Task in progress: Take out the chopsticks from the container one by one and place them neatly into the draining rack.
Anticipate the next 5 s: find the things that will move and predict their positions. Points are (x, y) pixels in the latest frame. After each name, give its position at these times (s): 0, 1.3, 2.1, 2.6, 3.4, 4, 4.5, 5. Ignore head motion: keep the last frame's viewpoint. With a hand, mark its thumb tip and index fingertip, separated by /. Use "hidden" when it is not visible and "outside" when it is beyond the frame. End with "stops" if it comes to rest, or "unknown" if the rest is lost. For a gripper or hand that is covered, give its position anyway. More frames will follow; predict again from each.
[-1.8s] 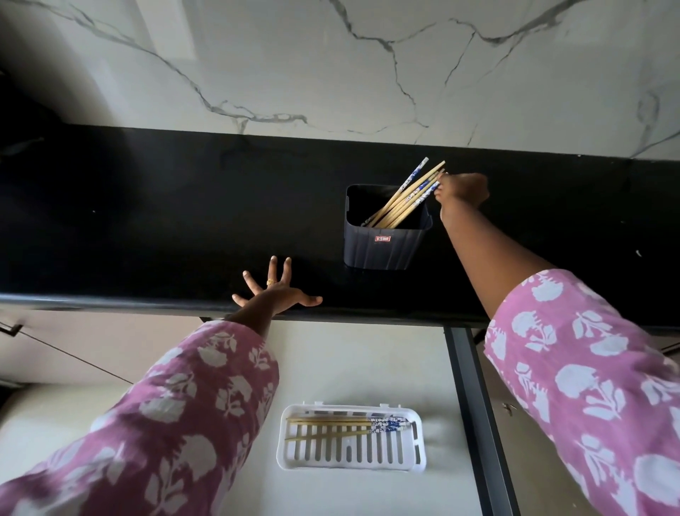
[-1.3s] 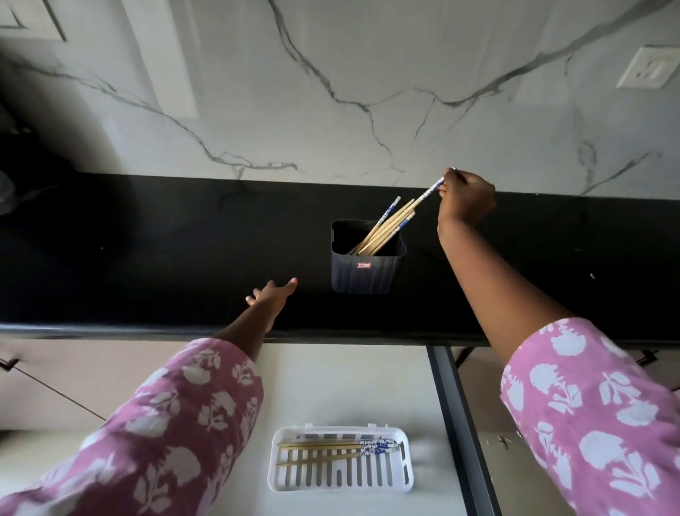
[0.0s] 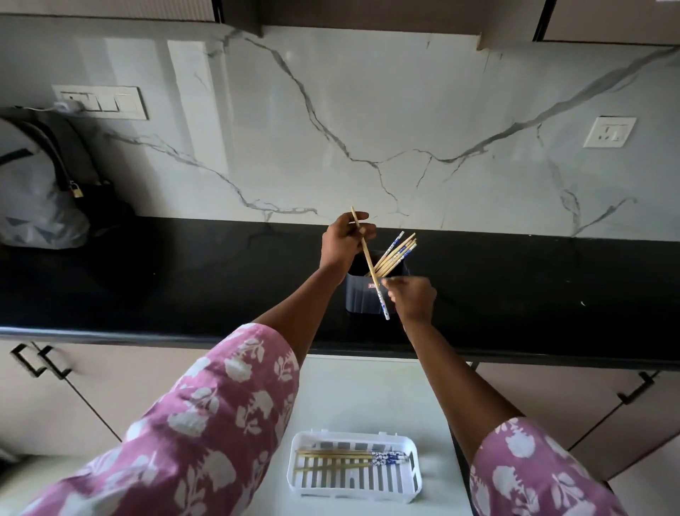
wooden chopstick with blue-white end: (371, 265) (347, 449) (343, 458) (344, 457) (349, 460) stops
wooden chopstick with blue-white end: hidden hidden hidden hidden (392, 262) (393, 267) (401, 252) (411, 235)
left hand: (357, 235)/(366, 221) (314, 338)/(299, 317) (313, 339)/(300, 319) (312, 338)/(299, 318) (313, 332)/(302, 326) (313, 335)/(301, 321) (312, 337)/(300, 321) (346, 280)/(344, 288)
right hand: (383, 280)/(387, 285) (355, 443)/(353, 453) (358, 462)/(353, 462) (356, 461)/(352, 464) (413, 259)/(411, 258) (403, 247)/(415, 253) (421, 226)/(421, 232) (452, 225)/(448, 227)

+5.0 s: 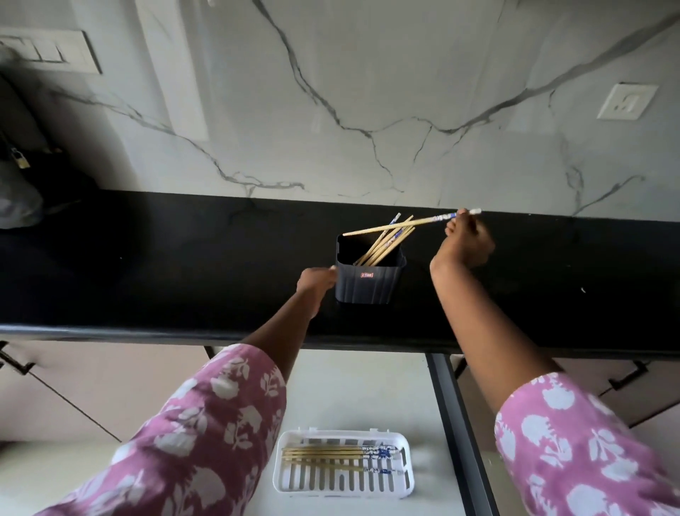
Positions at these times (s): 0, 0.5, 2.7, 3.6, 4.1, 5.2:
wooden chopstick with blue-white end: (412, 222) (366, 260) (337, 454) (339, 461) stops
wooden chopstick with blue-white end: hidden hidden hidden (385, 251) (388, 250) (414, 199)
left hand: (336, 270)/(334, 277) (339, 221)/(344, 216) (315, 322)/(272, 309) stops
right hand: (459, 210)/(454, 213) (402, 292)/(398, 299) (333, 461)/(330, 447) (381, 310)/(374, 305) (402, 233)/(411, 237) (439, 174)/(433, 178)

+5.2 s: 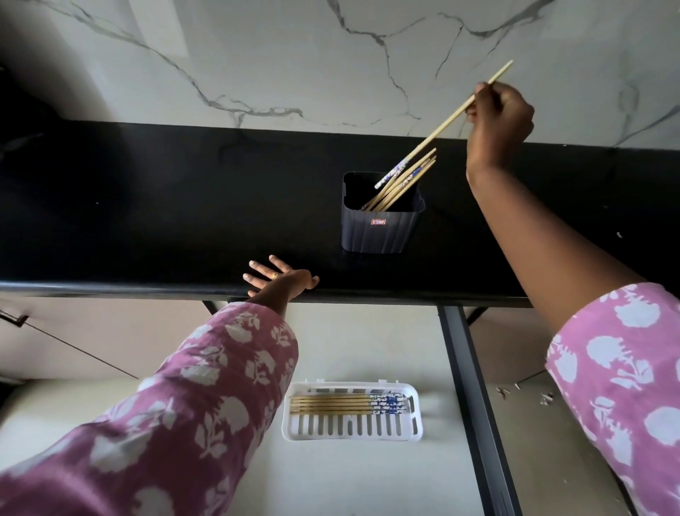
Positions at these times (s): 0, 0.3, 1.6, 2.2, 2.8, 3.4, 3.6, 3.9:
wooden chopstick with blue-white end: (443, 126) (398, 181) (352, 412) stops
wooden chopstick with blue-white end: hidden hidden hidden hidden (401, 191) (405, 189) (414, 184) (429, 156)
right hand: (481, 88)/(471, 95) (420, 137)/(412, 138) (313, 416)/(309, 417) (339, 354)/(340, 360) (423, 171)/(426, 169) (409, 177)/(417, 178) (420, 169)/(423, 171) (445, 130)/(443, 134)

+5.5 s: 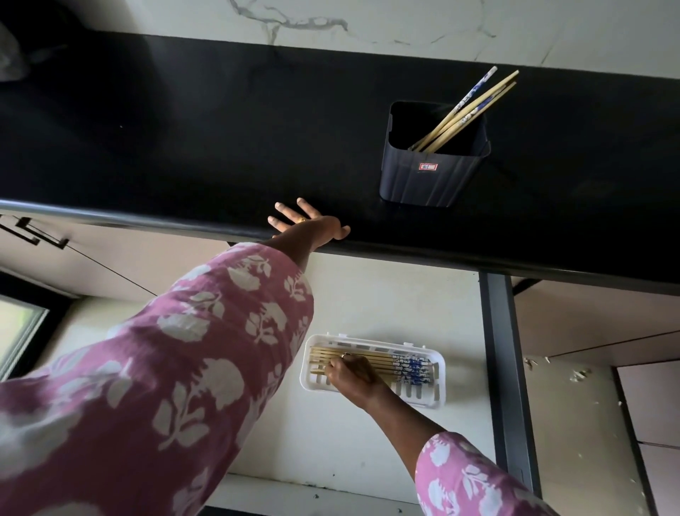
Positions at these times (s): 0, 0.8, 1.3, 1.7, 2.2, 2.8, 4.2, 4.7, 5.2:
wooden chopstick with blue-white end: (456, 110) (456, 110) (455, 111) (443, 127) (448, 125) (478, 76) (389, 288) (374, 372) (365, 384)
left hand: (351, 227)/(299, 202) (353, 227)/(298, 204) (351, 227)/(297, 203) (351, 228)/(297, 202) (352, 228)/(298, 202) (347, 211)/(296, 203) (348, 202)/(338, 200) (364, 226)/(308, 195) (362, 232)/(309, 191)
right hand: (339, 393)/(362, 387) (457, 160)/(454, 165) (491, 68)/(502, 64) (483, 80)/(478, 78) (468, 106)/(456, 108) (553, 43)/(539, 52) (384, 300)/(382, 295) (381, 373)/(381, 384) (371, 371)/(372, 372)

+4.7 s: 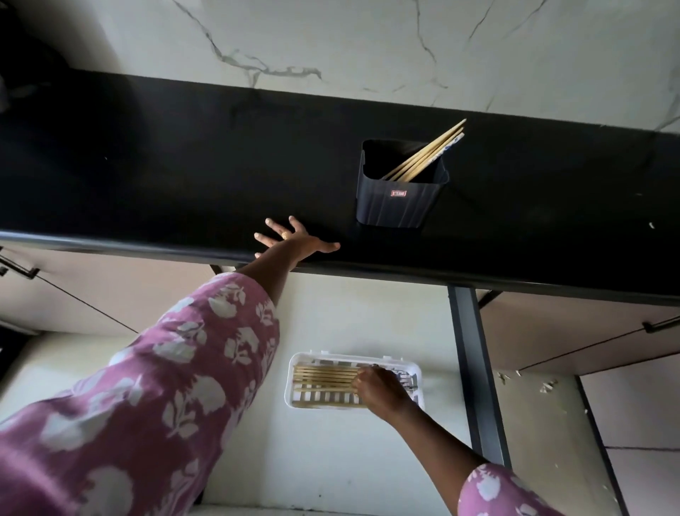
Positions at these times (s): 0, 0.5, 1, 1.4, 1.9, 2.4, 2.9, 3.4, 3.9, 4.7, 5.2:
wooden chopstick with blue-white end: (356, 385) (349, 398) hidden hidden hidden hidden hidden hidden hidden hidden hidden
wooden chopstick with blue-white end: (429, 161) (429, 161) (429, 161) (429, 161) (430, 156) (464, 141) (469, 127) (426, 146) (404, 189) (364, 332) (351, 394)
left hand: (343, 246)/(290, 219) (341, 252)/(291, 215) (340, 246)/(290, 207) (342, 254)/(291, 216) (342, 254)/(291, 216) (333, 236)/(289, 216) (401, 107)/(391, 124) (412, 55)/(434, 66) (410, 111)/(424, 121) (326, 248)/(274, 223) (333, 254)/(277, 218)
right hand: (364, 385)/(364, 396) (354, 385)/(355, 387) (388, 266)/(390, 278) (451, 155)/(455, 159) (446, 134)/(448, 140) (502, 103)/(501, 108) (534, 162)/(535, 159) (446, 208)/(433, 224) (395, 204)/(398, 198) (361, 337)/(360, 332) (367, 385)/(359, 389)

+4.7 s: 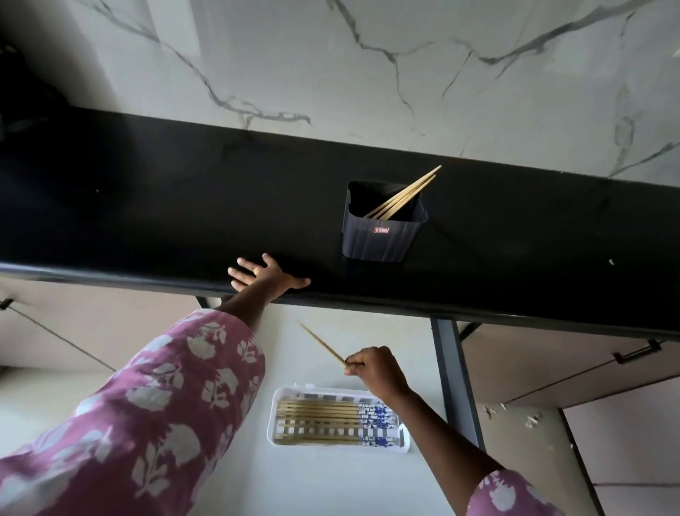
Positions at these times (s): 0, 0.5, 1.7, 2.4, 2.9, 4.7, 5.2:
wooden chopstick with blue-white end: (348, 365) (335, 427) hidden hidden hidden hidden hidden
wooden chopstick with blue-white end: hidden hidden (401, 202) (401, 202) (424, 174) hidden (337, 423)
right hand: (346, 370)/(345, 365) (352, 421)/(344, 426) (420, 222)/(415, 218) (413, 198)/(410, 197) (435, 167)/(436, 167) unknown

